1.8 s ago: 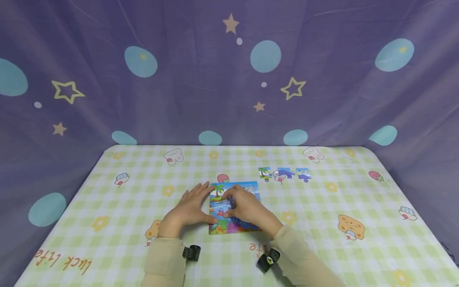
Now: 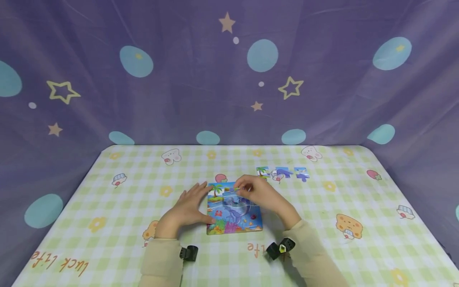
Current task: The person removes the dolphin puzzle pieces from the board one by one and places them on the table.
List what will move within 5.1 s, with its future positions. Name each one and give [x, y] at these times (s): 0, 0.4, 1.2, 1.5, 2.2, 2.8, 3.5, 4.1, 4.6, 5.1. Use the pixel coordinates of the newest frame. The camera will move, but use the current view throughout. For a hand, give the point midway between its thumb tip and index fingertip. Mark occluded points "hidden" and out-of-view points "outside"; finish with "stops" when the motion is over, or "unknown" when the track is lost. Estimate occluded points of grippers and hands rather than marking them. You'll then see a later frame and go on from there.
puzzle piece with shoreline and waves: [232, 196] [243, 191] [261, 184] [265, 186] stops
right hand: [230, 191] [242, 185] [260, 179] [263, 179] [264, 182] [264, 182] [242, 186] [226, 198] [224, 202] [224, 202]

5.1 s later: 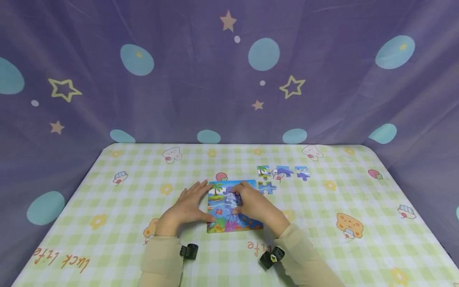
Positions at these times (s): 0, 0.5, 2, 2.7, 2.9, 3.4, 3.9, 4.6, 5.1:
puzzle piece with dolphin body: [234, 203] [233, 201] [242, 199] [254, 193] [261, 190] [272, 187] [277, 185] [283, 187] [283, 187]
right hand: [225, 201] [226, 197] [239, 190] [252, 182] [257, 180] [268, 176] [273, 175] [278, 177] [279, 175]

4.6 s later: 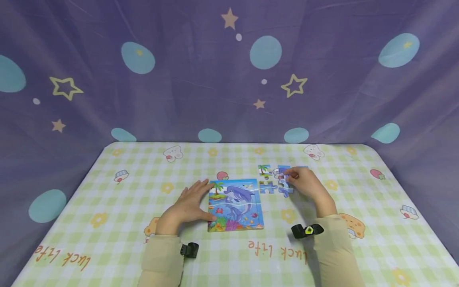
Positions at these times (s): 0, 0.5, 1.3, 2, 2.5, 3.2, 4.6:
right hand: [280, 176] [280, 175] [258, 177] [243, 195] [241, 201] [241, 202] [242, 204]

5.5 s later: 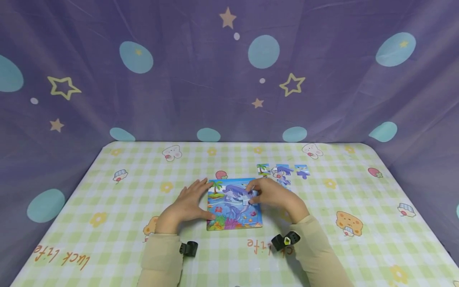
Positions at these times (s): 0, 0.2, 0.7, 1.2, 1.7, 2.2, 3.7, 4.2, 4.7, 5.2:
puzzle piece with blue water: [250, 198] [249, 195] [261, 188] [275, 183] [286, 179] [293, 179] [302, 186] stops
right hand: [243, 198] [246, 195] [259, 188] [271, 181] [281, 176] [288, 175] [296, 176] [277, 176] [255, 183] [235, 193]

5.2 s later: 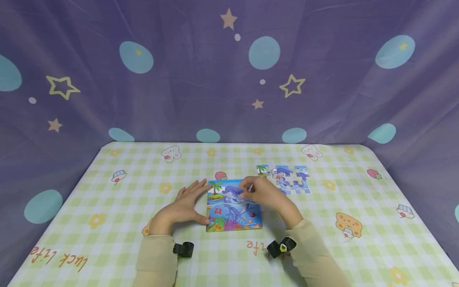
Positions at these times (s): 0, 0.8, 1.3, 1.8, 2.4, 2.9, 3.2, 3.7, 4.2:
puzzle piece with red fish and green coral: [216, 222] [216, 222] [215, 222] [216, 222] [216, 220] [219, 218] [223, 216] [242, 214] [261, 209]
right hand: [235, 194] [214, 212] [213, 216] [213, 215] [212, 210] [213, 206] [218, 205] [238, 204] [257, 200]

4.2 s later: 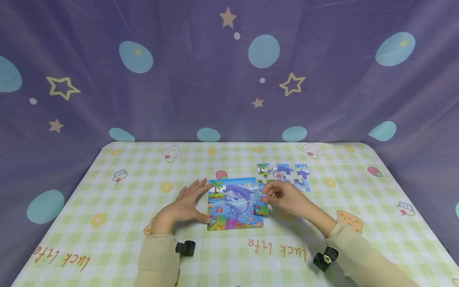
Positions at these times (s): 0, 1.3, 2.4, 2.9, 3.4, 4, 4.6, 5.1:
puzzle piece with red fish and green coral: [262, 207] [268, 202] hidden [270, 201] [270, 201] [270, 201] [270, 201] hidden
right hand: [258, 198] [263, 194] [238, 210] [230, 213] [229, 218] [230, 216] [231, 215] [232, 209]

